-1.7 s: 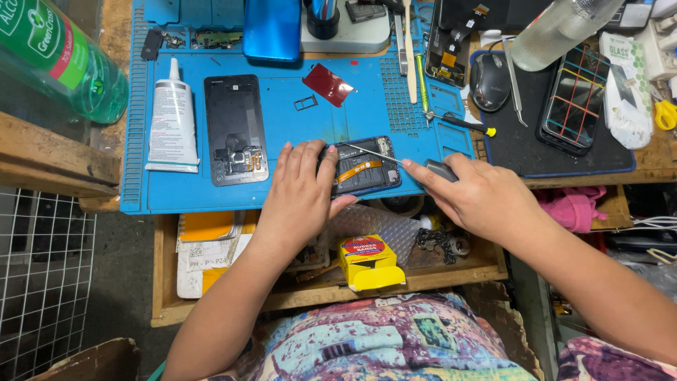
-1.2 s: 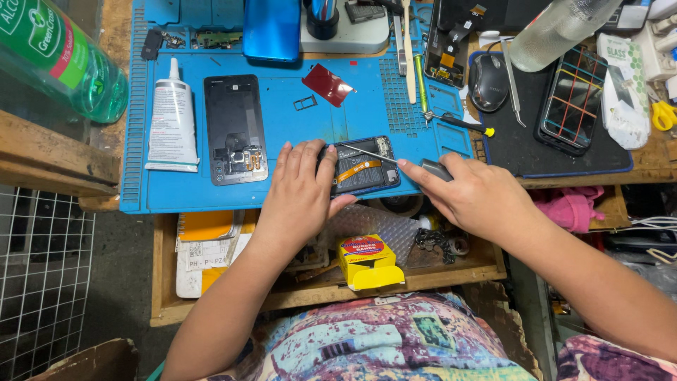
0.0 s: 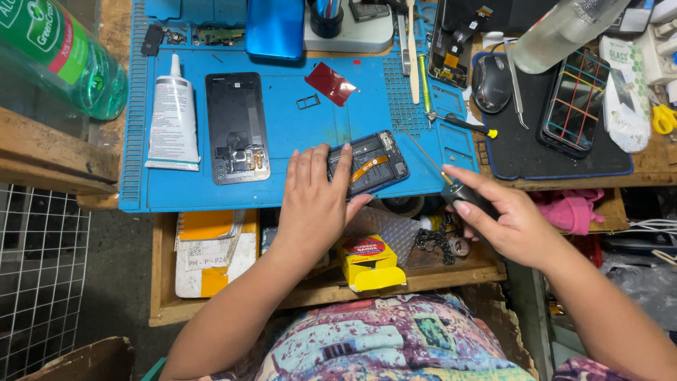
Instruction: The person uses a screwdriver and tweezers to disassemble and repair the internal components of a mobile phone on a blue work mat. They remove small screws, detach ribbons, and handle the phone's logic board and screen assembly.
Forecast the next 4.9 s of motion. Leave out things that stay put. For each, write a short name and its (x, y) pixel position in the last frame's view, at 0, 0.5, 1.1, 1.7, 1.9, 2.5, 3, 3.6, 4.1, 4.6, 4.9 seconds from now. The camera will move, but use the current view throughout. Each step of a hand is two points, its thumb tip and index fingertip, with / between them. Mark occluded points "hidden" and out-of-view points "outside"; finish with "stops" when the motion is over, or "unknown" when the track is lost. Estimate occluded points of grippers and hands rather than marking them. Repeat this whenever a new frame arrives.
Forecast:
opened phone body with orange ribbon cable: (357, 168) (360, 177) (341, 186) (341, 186) (341, 186) (341, 186) (341, 186) (367, 183) (379, 173) (371, 176) (370, 173)
black electric screwdriver with long metal shaft: (455, 189) (390, 198) (356, 196) (355, 204) (357, 203) (356, 205) (357, 199) (400, 194) (457, 186) (460, 182) (454, 182)
left hand: (369, 199)/(345, 146) (351, 185)/(363, 151) (349, 170)/(358, 169) (354, 177)/(354, 186) (355, 180)/(353, 185) (355, 178)/(357, 159) (352, 174)/(359, 173) (331, 163)/(347, 150) (370, 181)/(354, 165) (368, 207)/(361, 162) (373, 206)/(362, 161)
right hand: (460, 211)/(447, 172) (381, 222)/(389, 184) (344, 221)/(367, 172) (357, 118)/(344, 111) (358, 116)/(349, 110) (387, 77)/(371, 66) (415, 230)/(410, 203) (393, 224)/(390, 185) (456, 197)/(444, 162) (448, 206)/(436, 172) (443, 209)/(428, 173)

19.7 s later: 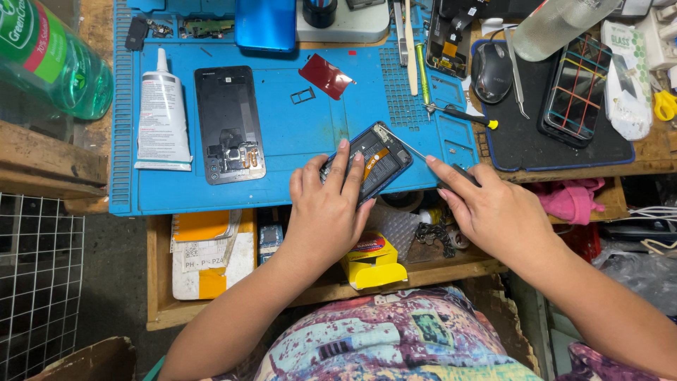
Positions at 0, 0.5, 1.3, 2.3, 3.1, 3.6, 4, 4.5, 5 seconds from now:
opened phone body with orange ribbon cable: (365, 171) (365, 171) (365, 171) (366, 171) (367, 171) (366, 171) (366, 171) (366, 171) (348, 169)
black electric screwdriver with long metal shaft: (457, 171) (457, 172) (457, 172) (459, 171) (461, 171) (464, 177) (464, 177) (464, 174) (487, 180)
left hand: (368, 204)/(357, 156) (368, 204)/(357, 156) (367, 204)/(356, 156) (368, 205)/(357, 156) (368, 204)/(357, 157) (368, 204)/(357, 156) (368, 204)/(357, 157) (369, 204)/(358, 157) (338, 203)/(346, 155)

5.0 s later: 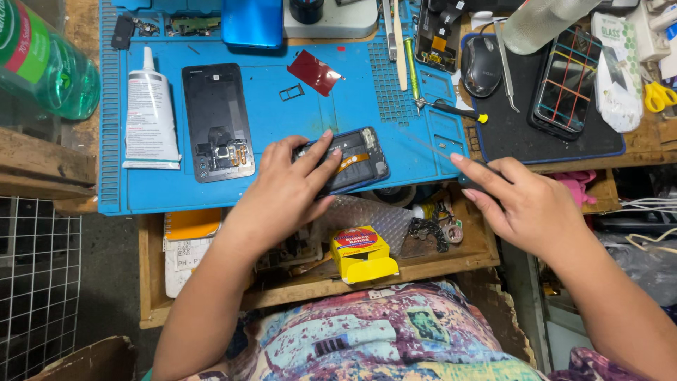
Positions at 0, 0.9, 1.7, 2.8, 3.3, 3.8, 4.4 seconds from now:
opened phone body with orange ribbon cable: (338, 165) (326, 172) stops
black electric screwdriver with long metal shaft: (478, 174) (463, 203) (461, 201) (459, 190) (459, 189) (458, 185) (452, 181)
right hand: (466, 197)/(453, 160) (462, 229)/(437, 200) (461, 226)/(433, 198) (456, 217)/(434, 187) (455, 217)/(434, 186) (452, 212)/(432, 181) (445, 207)/(427, 176)

